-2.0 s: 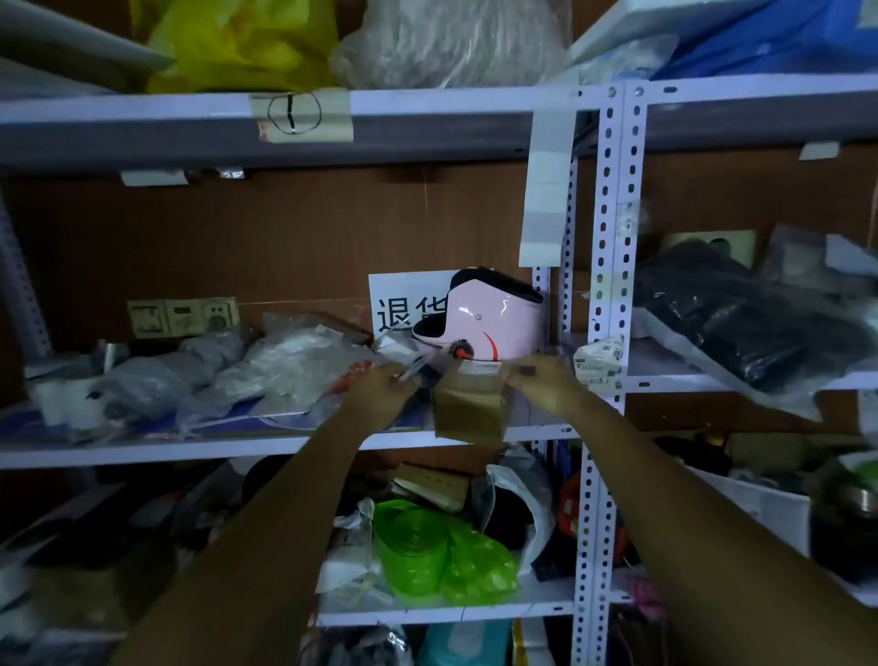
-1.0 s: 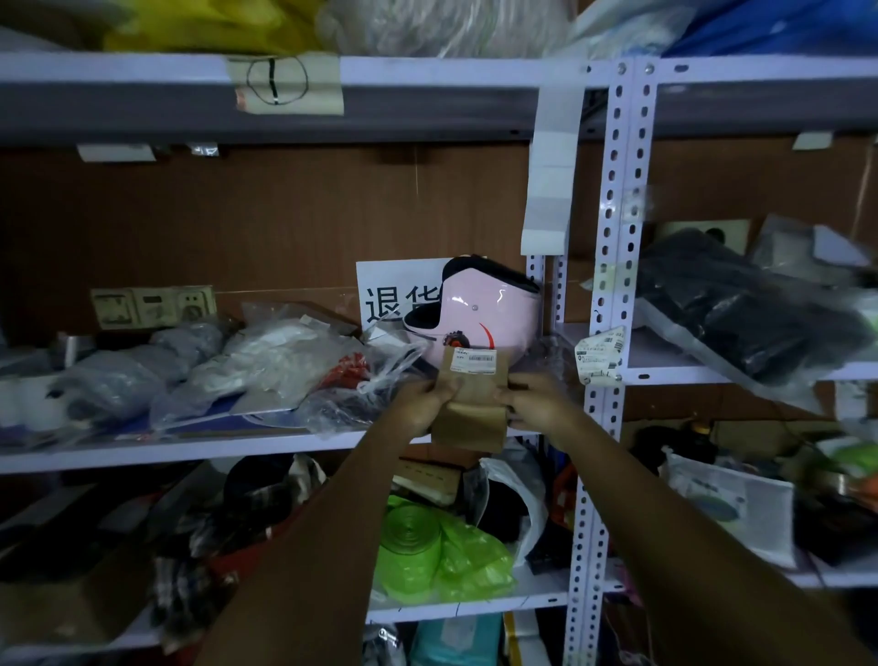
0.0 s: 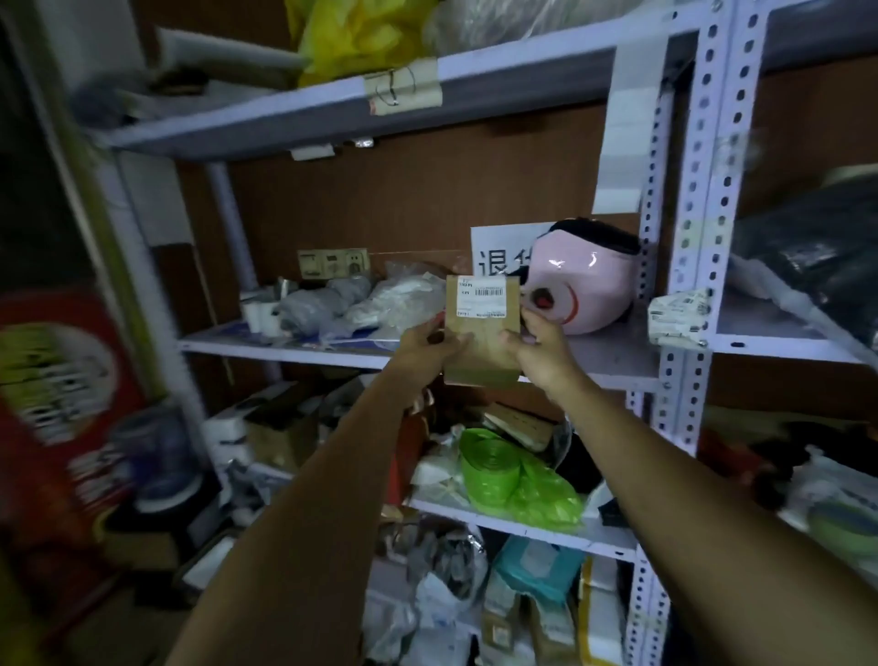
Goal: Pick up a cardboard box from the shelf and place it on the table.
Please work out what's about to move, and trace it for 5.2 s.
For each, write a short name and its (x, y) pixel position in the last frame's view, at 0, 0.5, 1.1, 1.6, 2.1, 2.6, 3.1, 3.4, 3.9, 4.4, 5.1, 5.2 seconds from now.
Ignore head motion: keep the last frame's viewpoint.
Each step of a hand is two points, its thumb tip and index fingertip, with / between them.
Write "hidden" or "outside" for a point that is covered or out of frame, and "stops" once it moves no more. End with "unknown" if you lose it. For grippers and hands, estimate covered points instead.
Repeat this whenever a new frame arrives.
small cardboard box with white label: (481, 328) (252, 362) hidden hidden hidden hidden hidden hidden hidden hidden hidden hidden
left hand: (464, 338)/(460, 324) (221, 397)/(221, 362) unknown
right hand: (502, 337)/(496, 308) (277, 362)/(276, 336) unknown

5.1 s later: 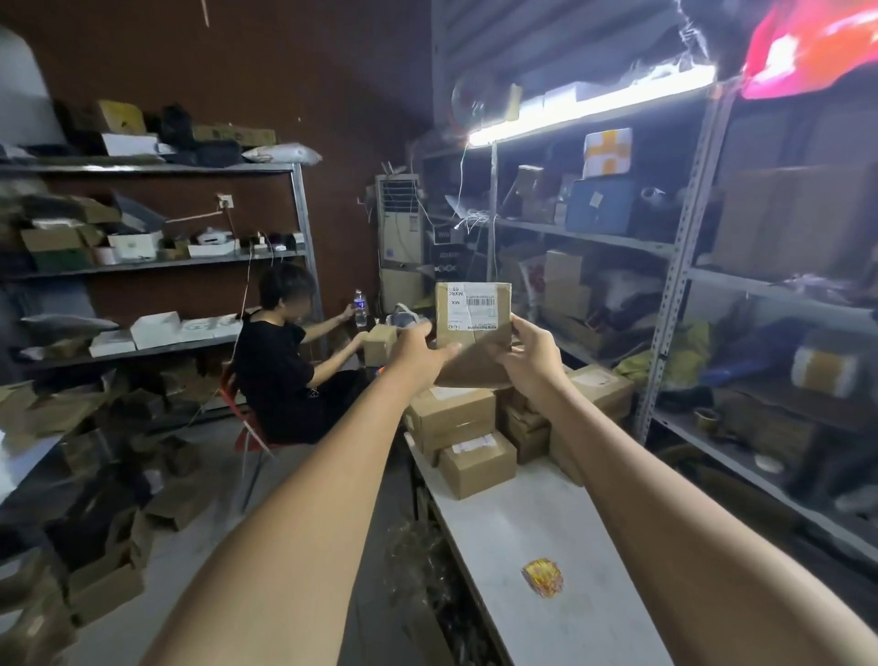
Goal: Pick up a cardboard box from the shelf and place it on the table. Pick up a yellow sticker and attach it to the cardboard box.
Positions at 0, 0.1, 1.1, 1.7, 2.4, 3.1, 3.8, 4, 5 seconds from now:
small cardboard box with white label: (473, 332) (478, 324) (704, 376) (704, 595) (669, 641) stops
yellow and red sticker: hidden hidden hidden hidden hidden hidden (553, 568) (551, 570) (661, 586)
left hand: (467, 342)/(451, 332) (466, 333)/(456, 321) (687, 380)/(687, 367) (682, 594)/(694, 580) (650, 629)/(667, 626) (566, 568)/(570, 556) (552, 583)/(555, 567) (545, 581)/(555, 567) (643, 570)/(660, 578)
right hand: (489, 346)/(490, 320) (493, 337)/(494, 313) (713, 389)/(744, 376) (718, 624)/(738, 604) (679, 665)/(698, 657) (678, 659)/(701, 656) (678, 657)/(696, 646) (678, 658)/(696, 646) (700, 650)/outside

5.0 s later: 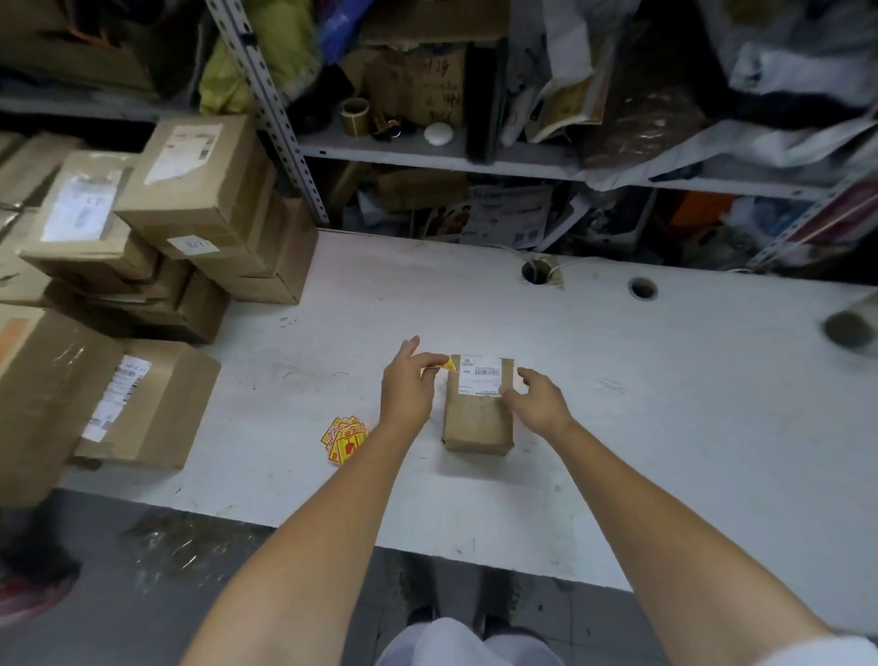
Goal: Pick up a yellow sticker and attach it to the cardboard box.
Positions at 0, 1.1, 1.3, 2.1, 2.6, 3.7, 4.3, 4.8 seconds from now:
yellow and red sticker: (449, 364) (486, 361) (486, 348) (479, 364) (478, 371) (487, 375) stops
left hand: (426, 366)/(443, 357) (479, 353)/(488, 344) (481, 349)/(470, 327) (475, 353)/(464, 335) (477, 362)/(475, 345) (485, 380)/(493, 373) (479, 378)/(489, 373) (489, 378)/(494, 373)
right hand: (504, 386)/(519, 369) (500, 355)/(499, 350) (506, 348)/(503, 347) (505, 363)/(496, 365) (499, 367)/(490, 369) (498, 370)/(490, 387) (496, 374)/(488, 385) (505, 375)/(494, 383)

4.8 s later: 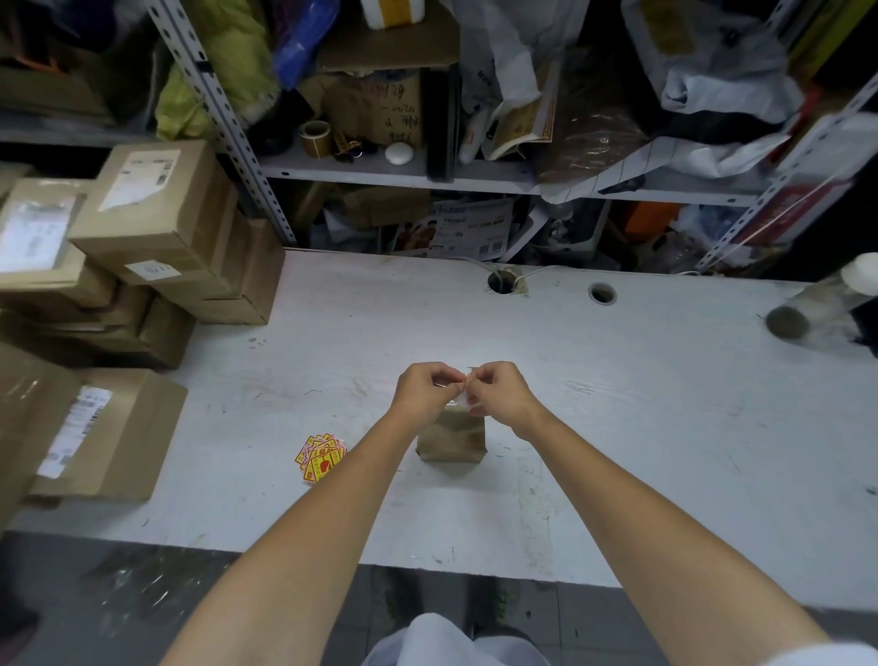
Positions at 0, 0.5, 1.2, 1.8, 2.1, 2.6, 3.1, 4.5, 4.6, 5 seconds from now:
yellow and red sticker: (461, 384) (460, 385) (459, 383) (434, 378) (430, 390) (415, 395) (424, 413) (437, 423) stops
left hand: (459, 386)/(464, 381) (459, 383)/(464, 378) (462, 375)/(467, 376) (411, 373)/(419, 373) (412, 382)/(423, 386) (407, 403)/(415, 386) (418, 405)/(424, 389) (437, 417)/(434, 392) (439, 418)/(432, 383) (453, 412)/(431, 390)
right hand: (474, 383)/(465, 391) (469, 374)/(463, 385) (468, 377)/(463, 387) (529, 385)/(518, 389) (495, 406)/(489, 414) (481, 408)/(481, 418) (475, 407)/(481, 405) (473, 412)/(477, 400) stops

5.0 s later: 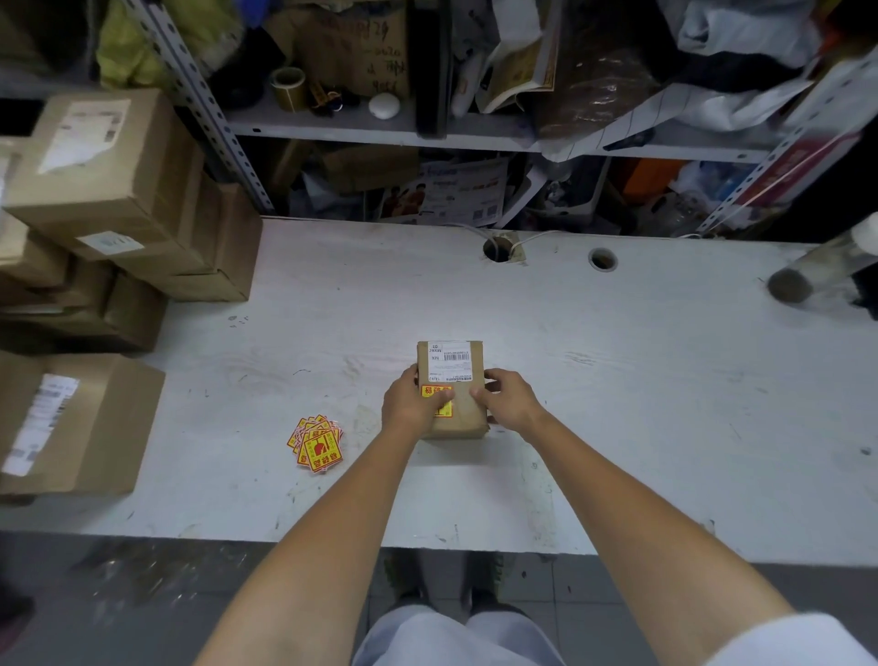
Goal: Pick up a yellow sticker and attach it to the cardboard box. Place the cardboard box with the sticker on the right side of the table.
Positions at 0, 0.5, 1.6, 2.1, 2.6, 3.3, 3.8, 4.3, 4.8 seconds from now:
small cardboard box with white label: (451, 389) (452, 389) (565, 272) (569, 251) stops
yellow and red sticker: (436, 401) (437, 401) (553, 277) (562, 251) stops
left hand: (453, 390)/(429, 366) (434, 392)/(418, 367) (554, 278)/(542, 250) (567, 253)/(559, 235) (567, 250)/(556, 235) (480, 288)/(474, 277) (339, 335)/(334, 320) (21, 472)/(38, 456) outside
right hand: (472, 388)/(475, 376) (477, 386)/(470, 367) (592, 277)/(588, 257) (591, 253)/(589, 237) (589, 252)/(588, 238) (573, 301)/(586, 299) (449, 327)/(459, 308) (233, 374)/(247, 348) outside

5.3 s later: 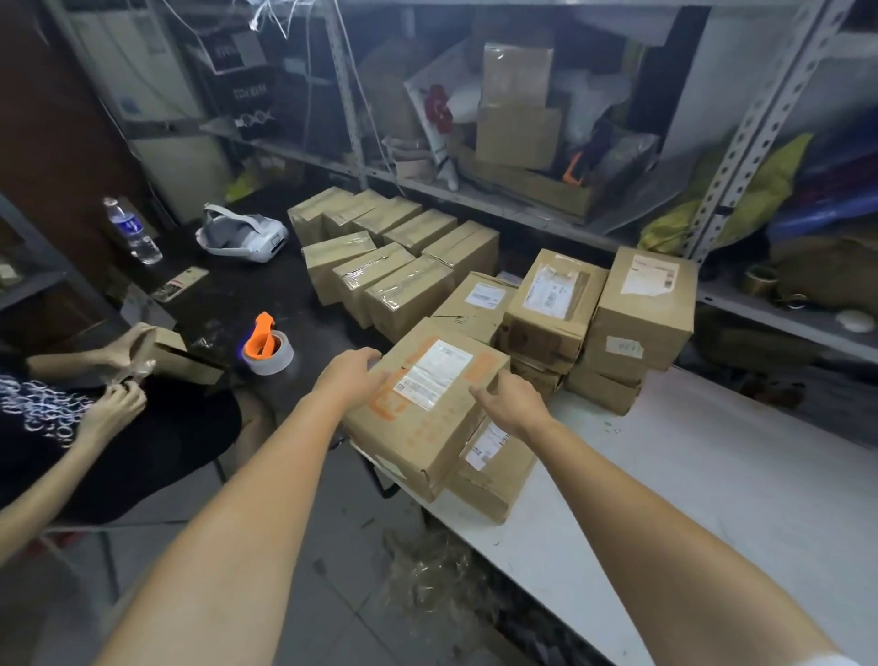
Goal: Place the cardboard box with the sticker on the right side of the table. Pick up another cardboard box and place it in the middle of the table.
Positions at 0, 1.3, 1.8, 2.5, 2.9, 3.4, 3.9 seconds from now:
large cardboard box with orange print: (425, 400) (547, 432) (759, 518) outside outside outside outside
left hand: (387, 369)/(379, 352) (540, 444)/(521, 412) (779, 531)/(753, 498) outside outside/(876, 569) outside outside
right hand: (473, 385)/(483, 379) (611, 438)/(629, 390) outside outside outside outside outside

